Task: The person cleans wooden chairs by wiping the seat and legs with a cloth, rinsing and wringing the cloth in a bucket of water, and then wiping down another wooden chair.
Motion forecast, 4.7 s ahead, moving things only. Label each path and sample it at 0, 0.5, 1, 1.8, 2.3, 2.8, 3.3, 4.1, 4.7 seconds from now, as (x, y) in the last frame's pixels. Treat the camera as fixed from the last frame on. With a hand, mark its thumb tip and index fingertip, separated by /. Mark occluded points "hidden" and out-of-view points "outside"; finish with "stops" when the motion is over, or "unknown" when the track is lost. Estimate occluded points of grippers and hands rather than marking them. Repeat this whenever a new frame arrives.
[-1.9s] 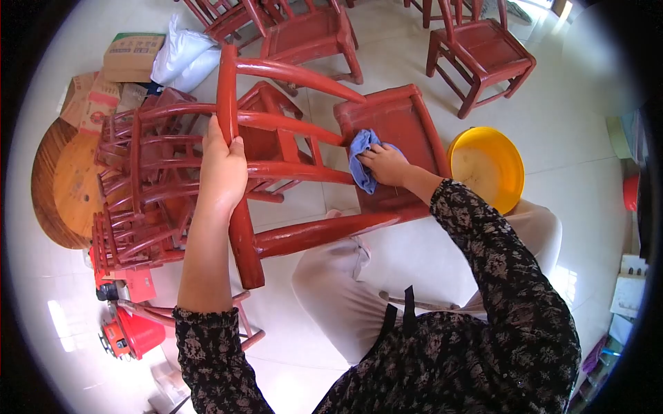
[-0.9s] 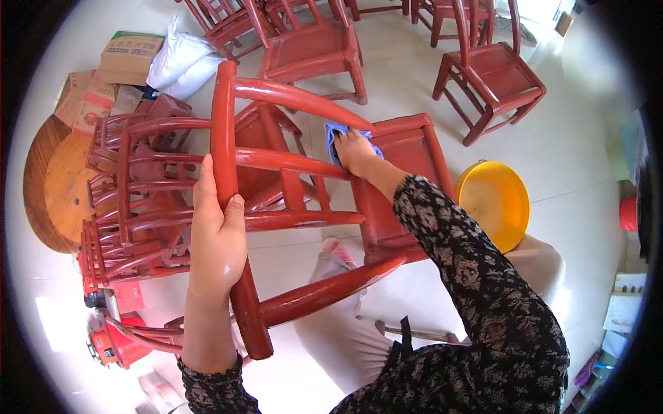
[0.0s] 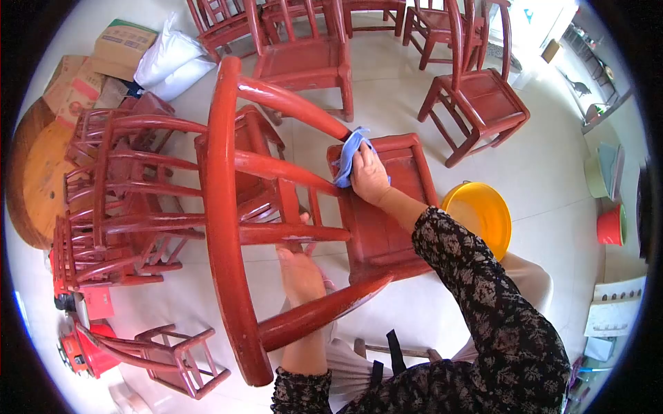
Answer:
red wooden chair: (323, 199) (326, 198) (337, 192) (338, 205) (325, 204) (324, 202) (326, 203) stops
blue cloth: (350, 155) (375, 166) (369, 152) (421, 202) (351, 173) (354, 193) (346, 192) (352, 199) (359, 196)
left hand: (270, 252)/(280, 223) (272, 255)/(293, 222) (269, 253)/(299, 221) (271, 249)/(299, 219) stops
right hand: (353, 173)/(352, 155) (382, 179)/(378, 166) (370, 147)/(368, 133) (424, 223)/(421, 200) (349, 182)/(350, 162) (356, 204)/(350, 183) (343, 175)/(338, 159) (352, 189)/(343, 173) (359, 187)/(347, 176)

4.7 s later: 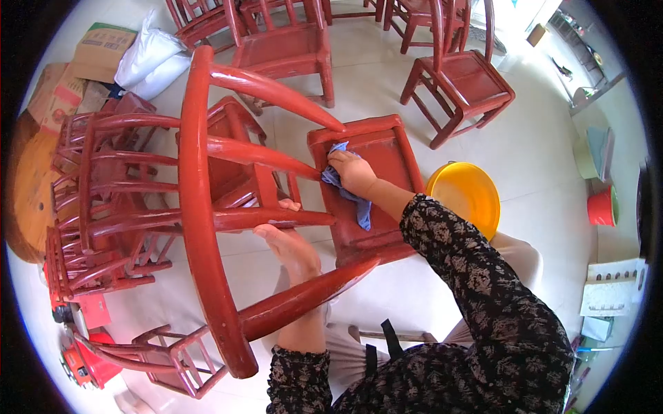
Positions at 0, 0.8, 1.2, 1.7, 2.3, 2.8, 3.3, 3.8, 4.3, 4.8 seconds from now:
red wooden chair: (308, 186) (302, 186) (301, 189) (308, 187) (306, 188) (310, 186) (312, 188) (317, 199) (317, 205) (315, 215)
blue cloth: (342, 180) (331, 170) (334, 178) (339, 178) (385, 166) (385, 162) (385, 161) (407, 204) (411, 226) (349, 242)
left hand: (250, 235)/(277, 201) (252, 234)/(276, 201) (253, 235)/(278, 202) (250, 235)/(276, 202) (253, 231)/(277, 203) (253, 233)/(276, 201) (251, 232)/(276, 201) (253, 233)/(282, 200) (244, 225)/(269, 194) (221, 259)/(239, 198)
right hand: (341, 171)/(329, 160) (335, 172)/(344, 149) (336, 179)/(330, 157) (343, 178)/(331, 161) (394, 167)/(385, 149) (389, 167)/(393, 154) (386, 159)/(390, 132) (420, 210)/(414, 190) (421, 233)/(419, 227) (353, 241)/(352, 236)

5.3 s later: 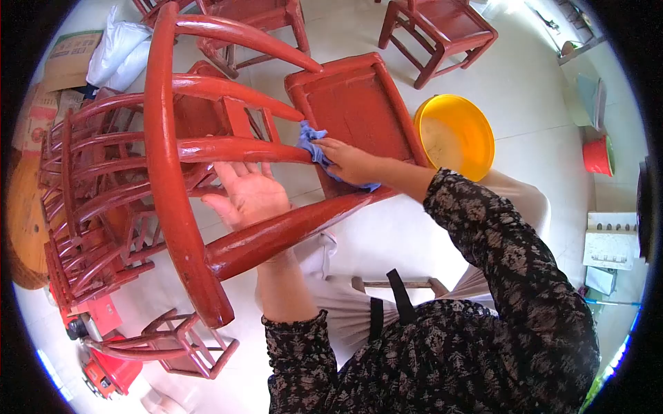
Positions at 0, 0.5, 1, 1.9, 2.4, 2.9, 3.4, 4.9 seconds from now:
red wooden chair: (288, 137) (293, 138) (291, 143) (297, 137) (303, 136) (303, 137) (303, 139) (308, 141)
blue cloth: (316, 147) (319, 196) (381, 165) (353, 187) (367, 192) (358, 191) (370, 196) (409, 179)
left hand: (197, 207)/(213, 139) (196, 203)/(213, 136) (201, 188)/(215, 129) (205, 171)/(220, 130) (205, 171)/(220, 128) (208, 169)/(223, 126) (209, 170)/(222, 129) (211, 167)/(226, 122)
right hand: (332, 164)/(318, 151) (329, 185)/(309, 190) (385, 157)/(373, 158) (348, 187)/(346, 183) (359, 187)/(346, 185) (364, 190)/(353, 188) (357, 188)/(353, 189) (412, 172)/(412, 166)

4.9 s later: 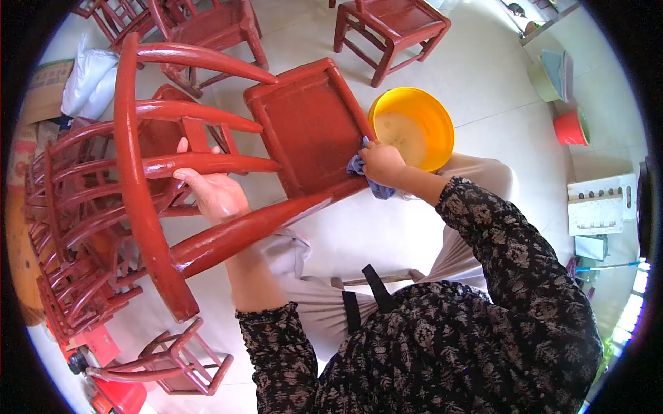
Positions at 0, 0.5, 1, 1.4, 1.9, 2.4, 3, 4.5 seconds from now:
red wooden chair: (254, 147) (250, 154) (244, 154) (247, 160) (236, 179) (232, 216) (255, 223) (368, 151)
blue cloth: (367, 173) (368, 168) (357, 155) (346, 175) (274, 218) (242, 247) (162, 280) outside
left hand: (171, 179)/(183, 139) (175, 179)/(184, 139) (173, 179)/(183, 138) (175, 176)/(182, 145) (159, 249)/(158, 210) (203, 256)/(211, 236) (151, 304)/(124, 256) outside
right hand: (369, 165)/(368, 161) (376, 175)/(370, 164) (351, 128)/(344, 121) (355, 181)/(348, 170) (273, 213)/(280, 197) (208, 235)/(218, 200) (113, 180)/(128, 201) (434, 151)/(418, 44)

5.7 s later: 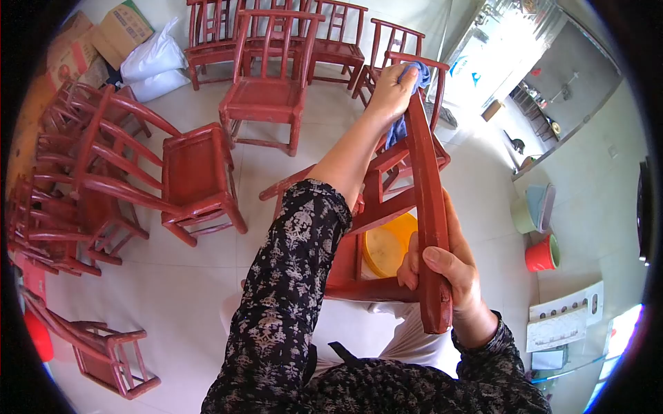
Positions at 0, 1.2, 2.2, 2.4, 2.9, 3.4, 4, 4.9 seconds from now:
red wooden chair: (373, 212) (355, 221) (355, 239) (360, 238) (363, 234) (361, 234) (354, 243) (347, 242)
blue cloth: (410, 88) (390, 129) (345, 189) (365, 164) (392, 167) (397, 185) (329, 233) (342, 208)
left hand: (415, 69)/(415, 72) (401, 150)/(399, 130) (341, 183)/(350, 170) (370, 182)/(365, 158) (390, 186)/(397, 172) (409, 218)/(408, 179) (338, 248)/(326, 225) (340, 194)/(348, 187)

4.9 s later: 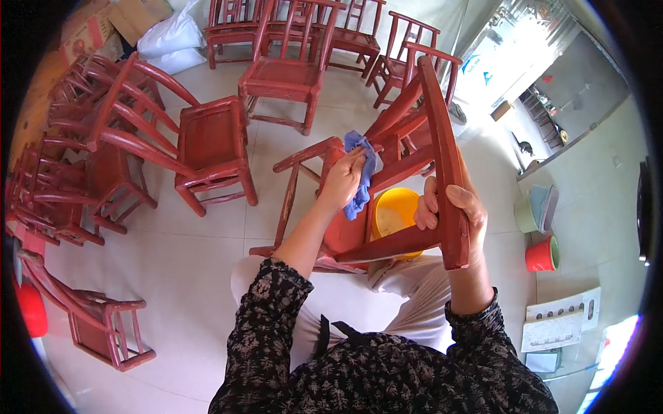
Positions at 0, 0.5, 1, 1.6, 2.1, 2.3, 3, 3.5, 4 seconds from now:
red wooden chair: (373, 183) (383, 172) (389, 171) (391, 173) (392, 167) (395, 168) (375, 178) (364, 182) (363, 166)
blue cloth: (360, 171) (364, 181) (368, 170) (387, 146) (376, 163) (390, 146) (359, 188) (324, 205) (327, 181)
left hand: (360, 156)/(367, 152) (350, 154)/(358, 165) (372, 144)/(367, 146) (395, 142)/(390, 138) (387, 151)/(390, 152) (395, 144)/(394, 138) (365, 192)/(361, 178) (327, 183)/(324, 177) (328, 154)/(326, 154)

